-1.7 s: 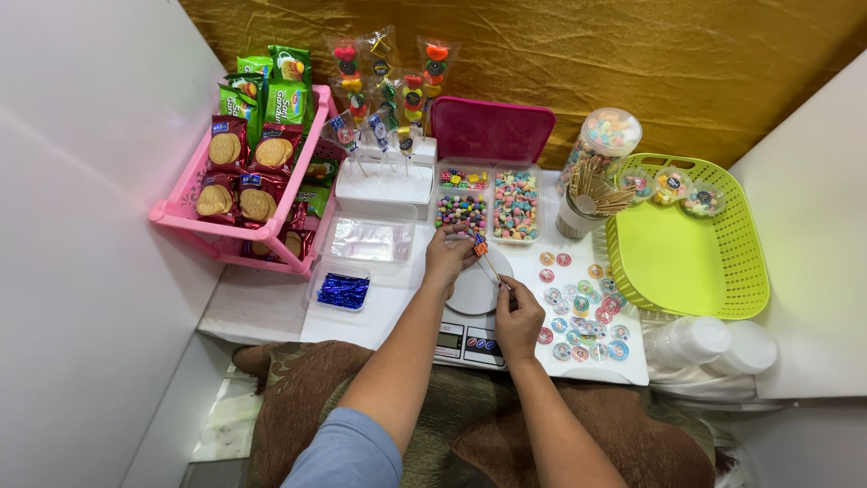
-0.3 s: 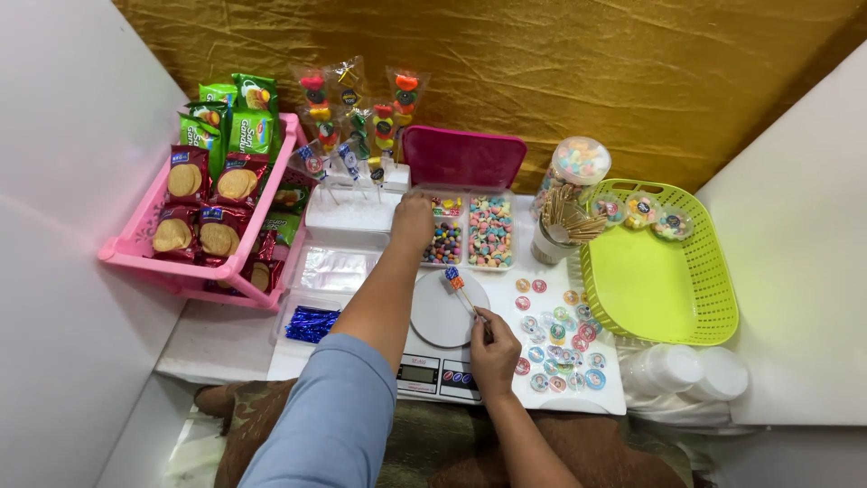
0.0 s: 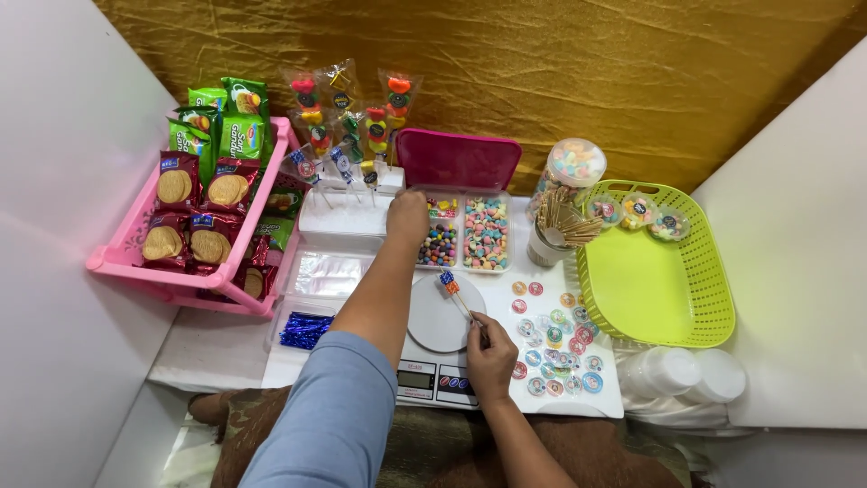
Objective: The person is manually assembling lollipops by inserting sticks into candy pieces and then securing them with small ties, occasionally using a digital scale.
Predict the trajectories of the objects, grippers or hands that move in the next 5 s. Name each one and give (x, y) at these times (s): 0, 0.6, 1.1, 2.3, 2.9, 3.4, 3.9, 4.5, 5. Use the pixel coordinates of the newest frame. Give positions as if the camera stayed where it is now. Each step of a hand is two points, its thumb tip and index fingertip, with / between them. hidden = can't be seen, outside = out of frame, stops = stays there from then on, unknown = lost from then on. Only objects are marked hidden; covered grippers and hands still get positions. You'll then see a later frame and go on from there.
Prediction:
red cube candy: hidden hidden (425, 207) (429, 267) (428, 267) (426, 264) (428, 270) stops
left hand: (415, 207)/(414, 204) (420, 204)/(424, 198) (428, 222)/(435, 207) (420, 265)/(423, 257) (419, 264)/(423, 257) (426, 269)/(420, 258) (431, 269)/(429, 268) stops

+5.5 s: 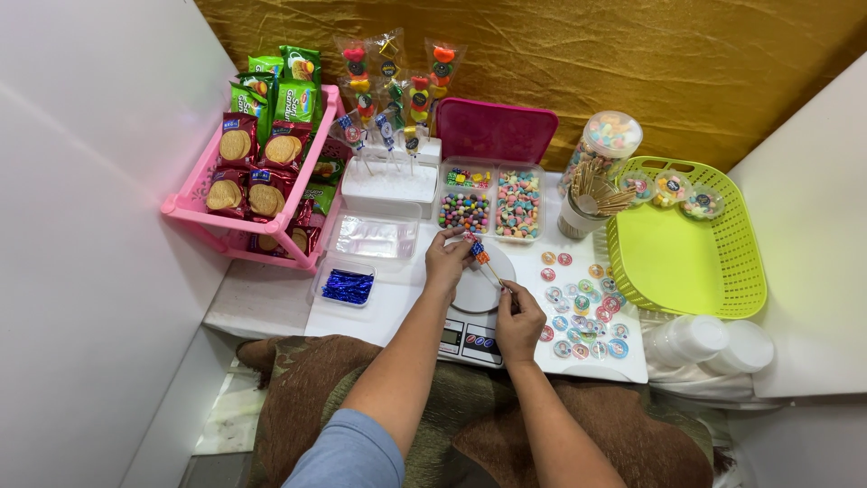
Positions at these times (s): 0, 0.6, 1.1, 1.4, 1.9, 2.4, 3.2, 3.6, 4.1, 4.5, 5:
left hand: (470, 239)/(463, 229) (472, 238)/(465, 236) (473, 239)/(466, 237) (472, 241)/(466, 236) (469, 240)/(462, 231) (467, 238)/(464, 232) (479, 248)/(467, 230) (477, 247)/(464, 231) (487, 257)/(470, 232) (484, 256)/(467, 232) (472, 245)/(461, 230)

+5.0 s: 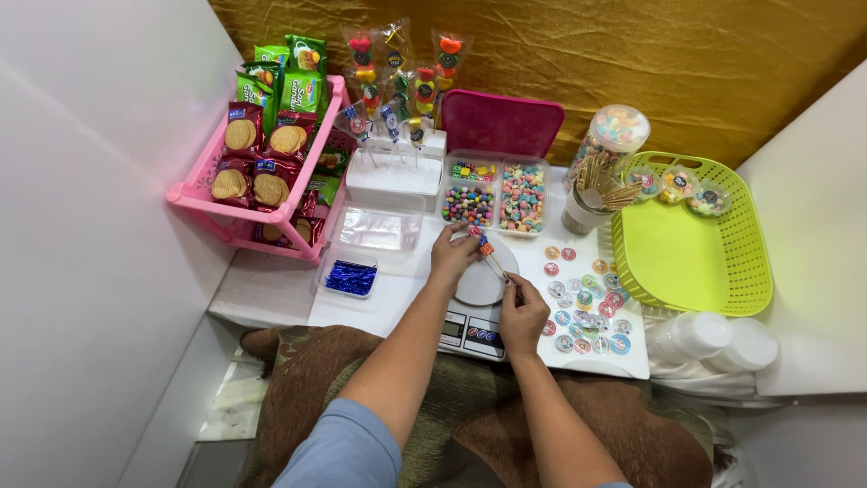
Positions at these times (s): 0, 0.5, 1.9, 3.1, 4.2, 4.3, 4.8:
red cube candy: (475, 232) (472, 241) (472, 247) stops
small clear plastic bag: hidden hidden (398, 234) (445, 261) (476, 262) (476, 262) (466, 265)
left hand: (477, 238)/(466, 224) (458, 286)/(454, 256) (381, 241)/(380, 219) (457, 273)/(452, 259) (458, 252)/(456, 258) (457, 252)/(454, 258) (451, 251)/(450, 255)
right hand: (510, 283)/(505, 276) (511, 292)/(504, 283) (499, 288)/(518, 273) (533, 277)/(528, 271) (501, 284)/(525, 261) (495, 284)/(518, 263) (506, 281)/(508, 279)

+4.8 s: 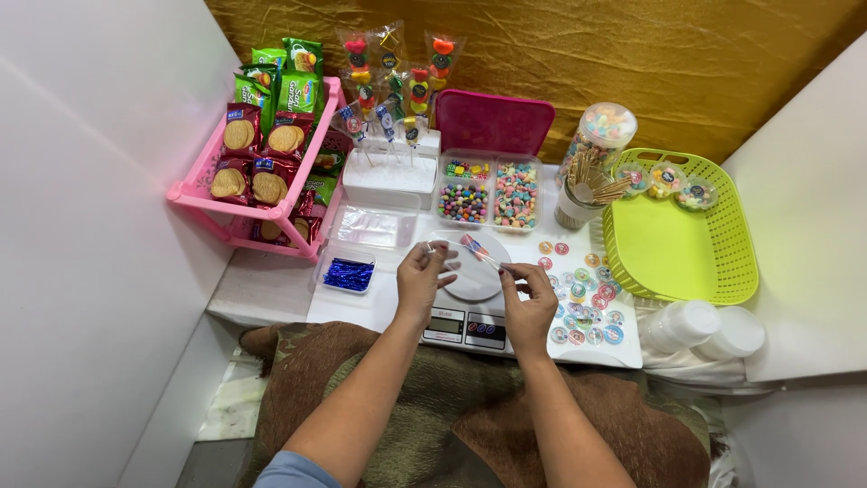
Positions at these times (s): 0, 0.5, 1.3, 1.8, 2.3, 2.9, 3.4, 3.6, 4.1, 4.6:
small clear plastic bag: (461, 255) (457, 258) (455, 258) (454, 258) (449, 264) (453, 271) (456, 270) (456, 267) (454, 263) (460, 274)
left hand: (445, 242)/(445, 247) (424, 242)/(423, 242) (440, 251)/(439, 241) (439, 249)/(436, 240) (457, 268)/(451, 259) (451, 268)/(445, 256) (444, 263)/(440, 251) (454, 268)/(450, 253) stops
right hand: (500, 270)/(502, 268) (497, 272)/(497, 269) (494, 273)/(495, 269) (491, 273)/(494, 268) (491, 274)/(494, 269) (486, 276)/(495, 263) (493, 276)/(494, 271) (490, 276)/(485, 268) (476, 283)/(485, 267) (474, 288)/(485, 267)

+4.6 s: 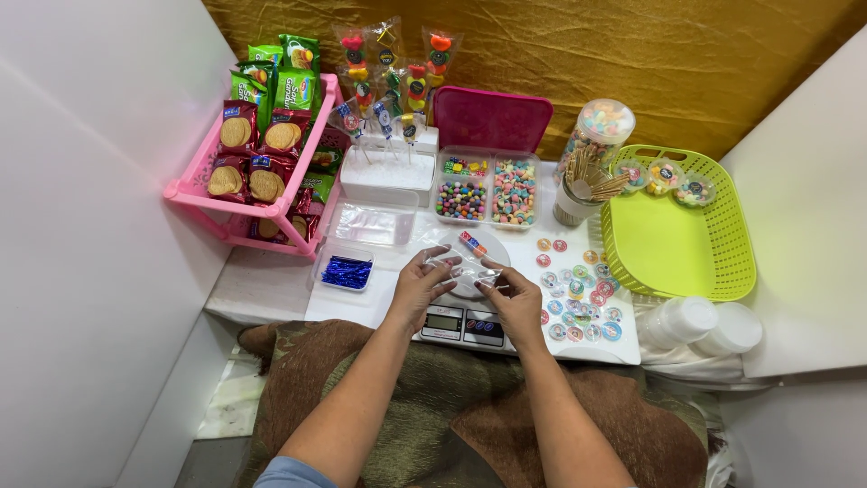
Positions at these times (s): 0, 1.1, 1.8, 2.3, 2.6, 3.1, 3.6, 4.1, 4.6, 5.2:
red cube candy: (465, 236) (464, 238) (464, 239) (465, 240) (467, 242) (463, 250) (462, 254) (462, 253) (463, 248) (458, 239)
small clear plastic bag: (459, 271) (436, 265) (419, 256) (413, 254) (413, 254) (420, 251) (435, 251) (453, 251) (460, 247) (470, 245)
left hand: (450, 263)/(446, 249) (433, 258)/(428, 249) (431, 252)/(421, 245) (430, 249)/(420, 243) (431, 248)/(419, 243) (438, 251)/(428, 243) (449, 263)/(430, 246) (481, 293)/(472, 266) (481, 302)/(481, 279) (484, 304)/(485, 283)
right hand: (474, 286)/(484, 264) (504, 274)/(503, 265) (512, 286)/(509, 279) (515, 286)/(513, 280) (517, 285)/(514, 281) (520, 285)/(516, 277) stops

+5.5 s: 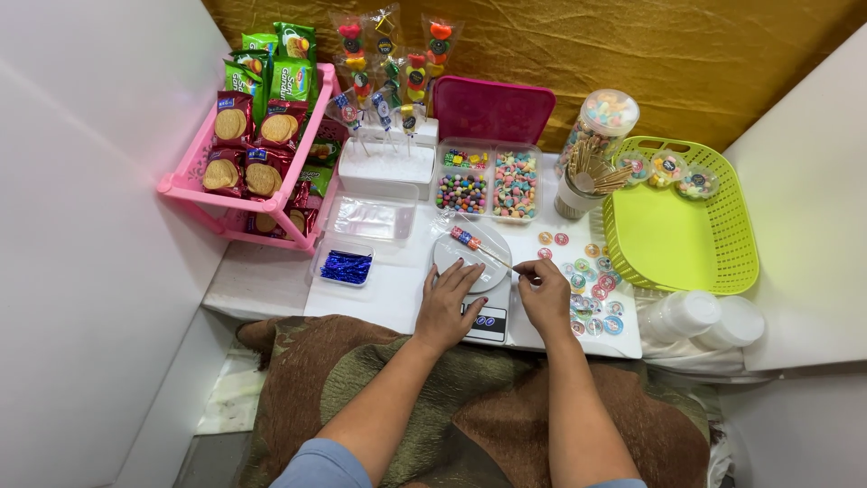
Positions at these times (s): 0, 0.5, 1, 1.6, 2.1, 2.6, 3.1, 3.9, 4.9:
left hand: (486, 298)/(485, 269) (488, 301)/(488, 278) (489, 303)/(491, 282) (491, 304)/(492, 283) (492, 306)/(491, 275) (489, 305)/(491, 274) (354, 256)/(356, 252) (349, 267)/(351, 261) (342, 254)/(349, 249)
right hand: (522, 281)/(515, 272) (516, 281)/(510, 271) (512, 279)/(510, 269) (513, 280)/(499, 266) (509, 282)/(499, 272) (508, 288)/(501, 276) (538, 279)/(531, 263) (531, 282)/(523, 269) (530, 282)/(521, 271)

